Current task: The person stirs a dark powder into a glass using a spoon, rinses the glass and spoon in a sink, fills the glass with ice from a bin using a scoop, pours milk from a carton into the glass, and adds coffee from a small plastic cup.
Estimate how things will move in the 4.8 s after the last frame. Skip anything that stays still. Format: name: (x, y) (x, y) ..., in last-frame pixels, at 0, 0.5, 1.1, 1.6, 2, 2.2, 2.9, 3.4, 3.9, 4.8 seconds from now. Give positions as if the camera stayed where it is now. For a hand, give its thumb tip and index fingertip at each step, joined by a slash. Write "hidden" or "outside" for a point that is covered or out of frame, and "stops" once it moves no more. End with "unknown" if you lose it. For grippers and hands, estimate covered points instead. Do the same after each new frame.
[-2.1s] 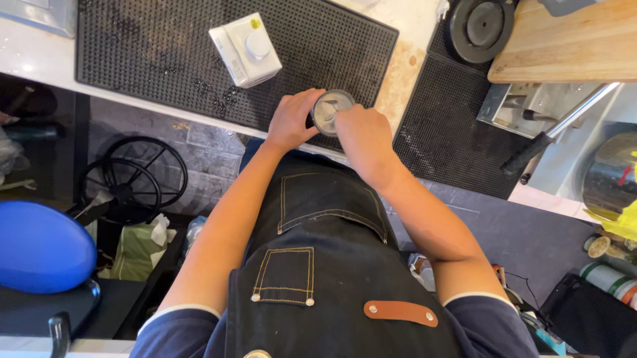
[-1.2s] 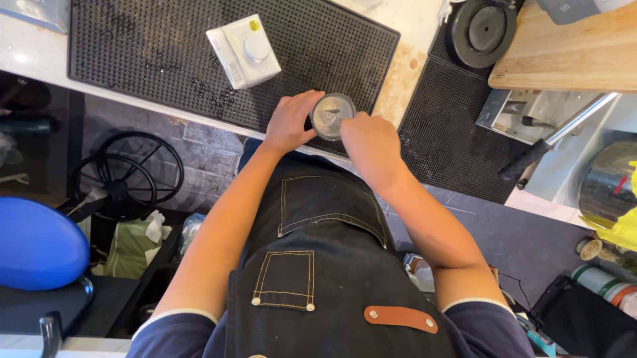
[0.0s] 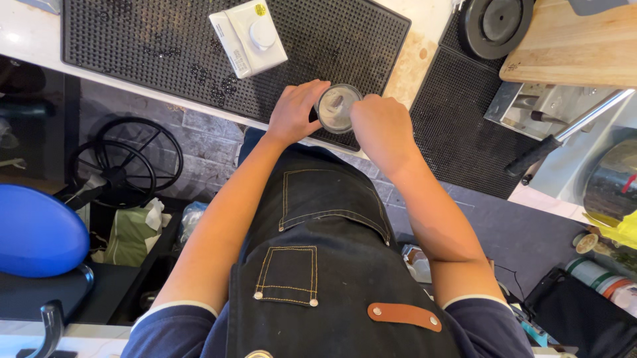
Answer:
right hand: (364, 123)/(366, 121) (366, 118)/(368, 118) (361, 115)/(362, 115) (356, 116)/(358, 115) (360, 116)/(361, 115) (356, 121)/(357, 118) (352, 121)/(352, 119) (357, 122)/(356, 118) (365, 115)/(368, 116) (355, 115)/(357, 115)

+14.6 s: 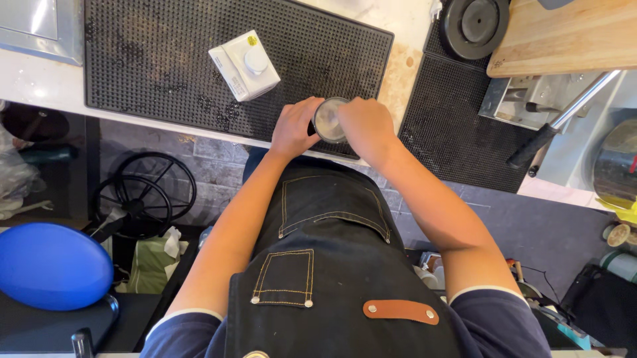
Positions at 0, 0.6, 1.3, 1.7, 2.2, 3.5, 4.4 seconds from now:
right hand: (347, 125)/(347, 120) (354, 129)/(352, 125) (354, 130)/(354, 127) (355, 132)/(356, 131) (348, 134)/(346, 132) (352, 134)/(354, 137) (350, 125)/(350, 124)

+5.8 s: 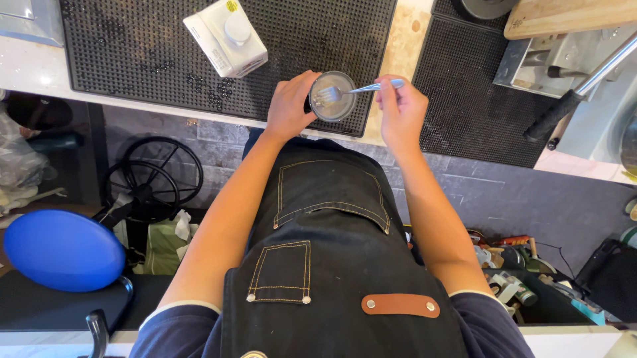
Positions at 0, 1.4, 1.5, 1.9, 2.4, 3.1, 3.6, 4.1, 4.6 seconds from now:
metal fork: (358, 89) (339, 105) (351, 102) (345, 101) (334, 102) (339, 102) (336, 109) stops
right hand: (384, 81)/(377, 84) (345, 111)/(345, 107) (357, 105)/(360, 100) (354, 103)/(355, 98) (331, 114)/(330, 104) (344, 121)/(341, 108) (343, 127)/(335, 112) (341, 121)/(337, 108) (347, 129)/(335, 113)

